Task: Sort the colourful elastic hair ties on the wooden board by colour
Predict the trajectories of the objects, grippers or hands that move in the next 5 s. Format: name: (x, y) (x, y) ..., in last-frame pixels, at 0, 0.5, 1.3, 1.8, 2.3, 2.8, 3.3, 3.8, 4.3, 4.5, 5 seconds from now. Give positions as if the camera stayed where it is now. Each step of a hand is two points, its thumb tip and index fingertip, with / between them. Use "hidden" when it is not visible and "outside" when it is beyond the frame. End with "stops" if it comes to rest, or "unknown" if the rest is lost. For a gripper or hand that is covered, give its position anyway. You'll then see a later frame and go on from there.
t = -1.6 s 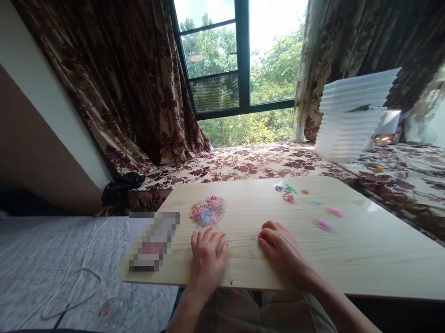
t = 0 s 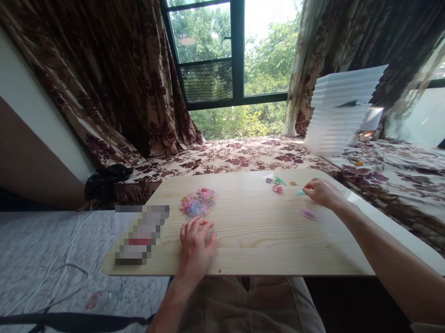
thin light blue hair tie: hidden hidden (213, 228) (215, 228) (216, 229) (233, 233) (241, 231) (243, 232) (246, 228) (248, 228) (304, 196)
left hand: (211, 229)/(214, 224) (211, 229)/(214, 224) (209, 224)/(214, 225) (212, 226)/(215, 229) (212, 227)/(215, 233) (229, 228)/(232, 233) (236, 227)/(238, 231) (237, 227)/(240, 231) (222, 229)/(226, 220) (221, 230)/(225, 219) (221, 231)/(224, 222)
right hand: (304, 186)/(304, 190) (260, 218)/(256, 220) (250, 225)/(246, 229) (250, 226)/(246, 229) (250, 226)/(246, 229) (246, 231)/(244, 229) (247, 230)/(244, 228) (249, 228)/(244, 226) (251, 225)/(248, 232) (251, 224)/(248, 230) (309, 198)/(305, 200)

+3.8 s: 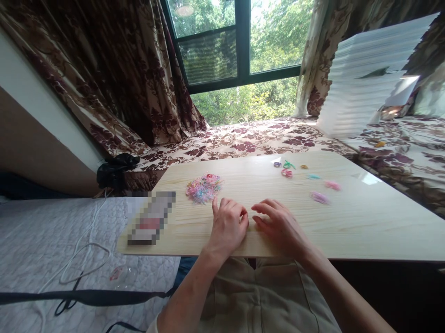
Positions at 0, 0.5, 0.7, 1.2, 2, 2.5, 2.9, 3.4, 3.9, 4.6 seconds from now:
thin light blue hair tie: (250, 218) (253, 214) (255, 214) (317, 181) (321, 173) (316, 176) hidden hidden hidden hidden
left hand: (244, 213)/(247, 217) (228, 214)/(232, 206) (227, 216)/(231, 205) (227, 216)/(230, 209) (228, 217)/(230, 210) (228, 217)/(231, 210) (228, 217)/(231, 212) (212, 211)/(216, 212) (215, 206)/(217, 202) (223, 221)/(230, 220)
right hand: (256, 214)/(251, 212) (259, 211)/(256, 218) (259, 210)/(255, 216) (323, 184)/(317, 185) (325, 172)/(323, 173) (318, 175)/(321, 175) (301, 180)/(297, 183) (263, 208)/(260, 211) stops

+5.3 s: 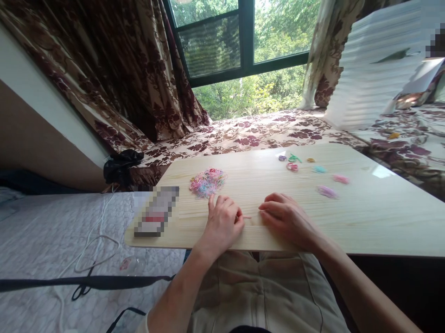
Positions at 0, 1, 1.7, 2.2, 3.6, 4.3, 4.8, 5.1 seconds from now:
thin pink hair tie: (248, 217) (262, 212) (346, 203) (347, 180) hidden hidden hidden hidden
left hand: (240, 213)/(240, 219) (248, 208)/(250, 213) (236, 213)/(241, 213) (235, 213)/(240, 213) (214, 201)/(216, 193) (229, 219)/(234, 216) (233, 216)/(234, 216) (231, 213)/(237, 215)
right hand: (263, 210)/(259, 212) (265, 208)/(263, 213) (351, 201)/(344, 202) (355, 176)/(350, 180) (267, 204)/(264, 208) stops

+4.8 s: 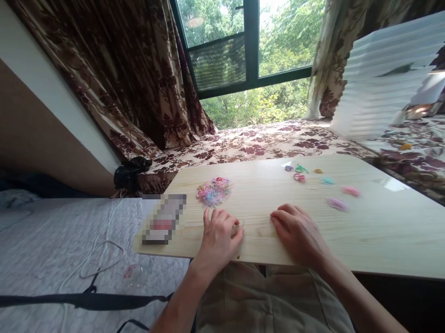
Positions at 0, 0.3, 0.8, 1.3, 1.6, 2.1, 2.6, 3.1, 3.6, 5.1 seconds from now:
thin lilac hair tie: (241, 226) (245, 226) (246, 224) (251, 224) (261, 223) (264, 225) (267, 226) (308, 228) (343, 205) hidden
left hand: (239, 227)/(240, 227) (238, 224)/(244, 226) (241, 222)/(242, 229) (244, 223)/(247, 230) (254, 226)/(257, 231) (257, 227)/(261, 231) (242, 223)/(248, 224) stops
right hand: (275, 216)/(270, 218) (275, 216)/(271, 218) (275, 216)/(271, 218) (274, 218)/(269, 221) (270, 225)/(264, 223) (270, 224)/(266, 228) (271, 222)/(268, 230) (311, 224)/(308, 231) (352, 202)/(347, 204) (287, 213)/(280, 214)

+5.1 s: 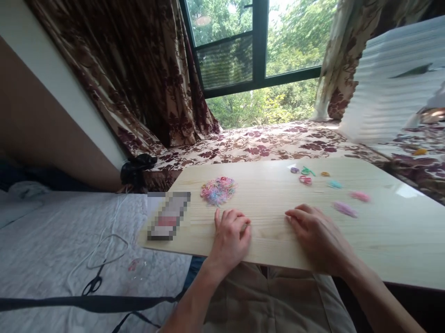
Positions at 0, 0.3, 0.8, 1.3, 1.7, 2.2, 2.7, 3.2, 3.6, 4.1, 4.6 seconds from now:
thin light blue hair tie: hidden hidden hidden (215, 204) (219, 206) (265, 226) (267, 226) (338, 186) (337, 185) hidden hidden
left hand: (247, 225)/(252, 225) (226, 215)/(232, 216) (214, 205)/(216, 209) (212, 205)/(214, 210) (214, 207)/(216, 213) (260, 223)/(261, 228) (259, 223)/(261, 227) (244, 220)/(248, 221) (243, 219)/(246, 222) (230, 215)/(234, 217) (232, 202)/(232, 194)
right hand: (291, 216)/(284, 216) (278, 217)/(273, 220) (277, 217)/(273, 219) (277, 217)/(272, 219) (278, 217)/(273, 219) (273, 224)/(268, 224) (273, 223)/(271, 228) (345, 183)/(342, 185) (345, 181)/(342, 186) (311, 201)/(307, 203) (275, 217)/(271, 219)

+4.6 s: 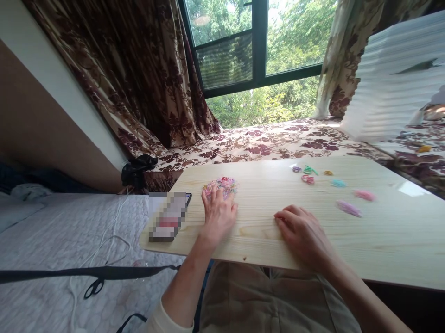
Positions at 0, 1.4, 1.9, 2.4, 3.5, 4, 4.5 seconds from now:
thick yellow hair tie: hidden hidden (254, 210) (256, 217) (312, 186) (329, 172) (329, 172)
left hand: (235, 202)/(235, 194) (230, 182)/(231, 186) (252, 208)/(254, 214) (241, 219)/(246, 217) (237, 220)/(238, 207) (236, 220)/(238, 208) (236, 219)/(241, 213)
right hand: (279, 217)/(274, 219) (279, 216)/(275, 219) (279, 217)/(274, 219) (272, 220)/(265, 221) (316, 185)/(313, 188) (327, 168)/(328, 165) (328, 168)/(329, 166)

